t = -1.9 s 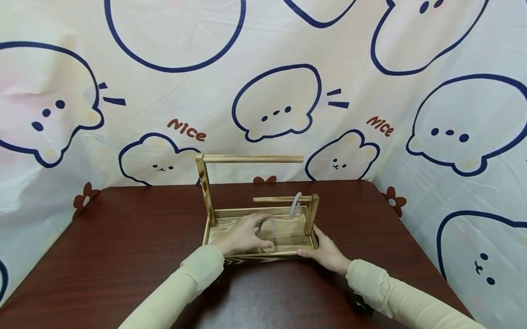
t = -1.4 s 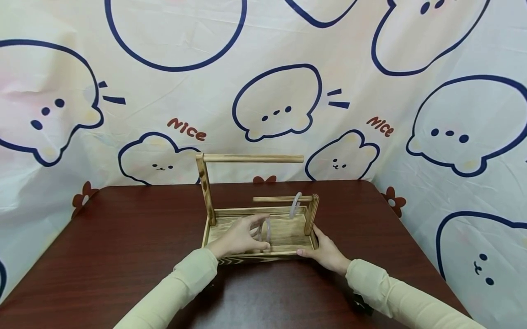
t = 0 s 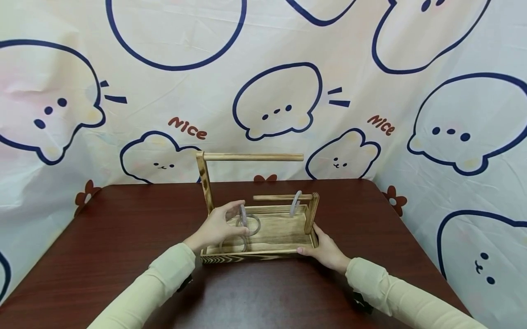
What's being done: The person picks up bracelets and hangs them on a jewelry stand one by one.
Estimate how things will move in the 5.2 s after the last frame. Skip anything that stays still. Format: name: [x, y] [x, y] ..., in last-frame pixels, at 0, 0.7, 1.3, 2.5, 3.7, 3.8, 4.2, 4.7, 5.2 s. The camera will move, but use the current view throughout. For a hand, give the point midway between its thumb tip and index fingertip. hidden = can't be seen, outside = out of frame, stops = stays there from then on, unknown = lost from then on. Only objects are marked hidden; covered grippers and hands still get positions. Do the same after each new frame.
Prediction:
translucent lilac bangle: [244, 220] [246, 209] [252, 201] [276, 201] stops
left hand: [243, 215] [244, 206] [252, 199] [273, 201] [274, 200] [274, 199] [274, 197] [265, 185] [245, 187]

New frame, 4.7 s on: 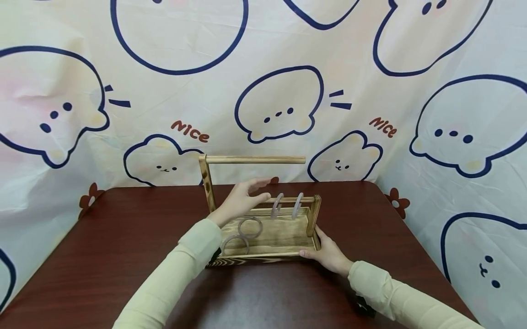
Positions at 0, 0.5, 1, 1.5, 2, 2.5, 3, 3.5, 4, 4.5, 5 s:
left hand: [267, 188] [247, 189] [230, 215] [228, 234] [225, 239] [212, 229] [204, 235] [207, 239] [209, 239] unknown

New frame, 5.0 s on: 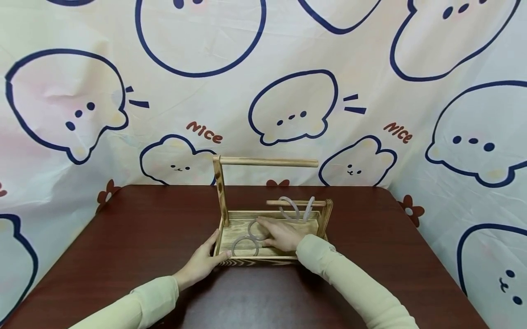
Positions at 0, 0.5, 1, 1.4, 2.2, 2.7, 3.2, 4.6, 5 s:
translucent lilac bangle: [259, 230] [261, 231] [265, 233] [265, 234] [265, 235] [259, 234] [253, 239] [256, 240] [270, 227]
right hand: [253, 231] [253, 230] [257, 233] [256, 232] [256, 233] [251, 229] [241, 237] [246, 238] [261, 226]

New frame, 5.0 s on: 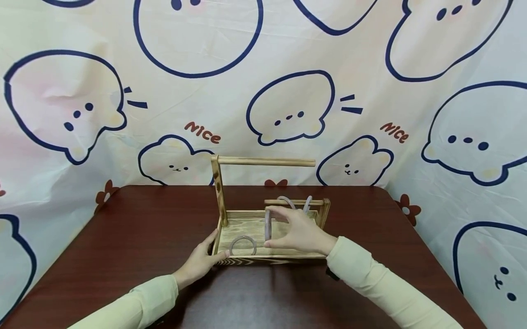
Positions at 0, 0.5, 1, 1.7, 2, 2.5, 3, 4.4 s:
translucent lilac bangle: [268, 226] [290, 198] [309, 185] [320, 172] [318, 168] [313, 161] [303, 161] [269, 160]
right hand: [258, 225] [281, 198] [300, 183] [312, 171] [310, 168] [304, 160] [294, 159] [261, 160]

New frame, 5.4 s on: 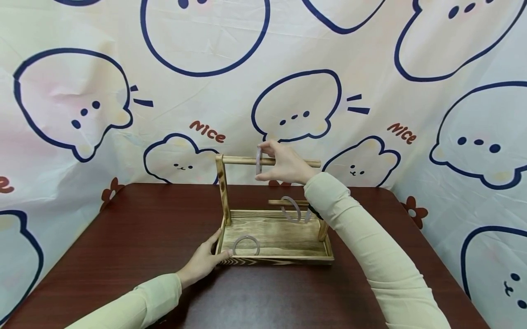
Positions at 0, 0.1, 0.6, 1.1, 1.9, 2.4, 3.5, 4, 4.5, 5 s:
right hand: [251, 162] [251, 163] [249, 168] [249, 169] [247, 166] [249, 158] [245, 174] [247, 208] [245, 232] [245, 235]

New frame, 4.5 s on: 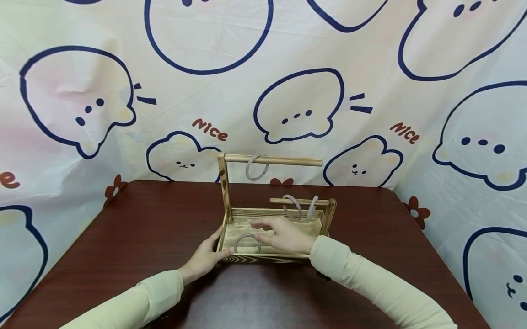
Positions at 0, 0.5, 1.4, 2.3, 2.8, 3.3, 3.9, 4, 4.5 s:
right hand: [246, 230] [246, 233] [244, 242] stops

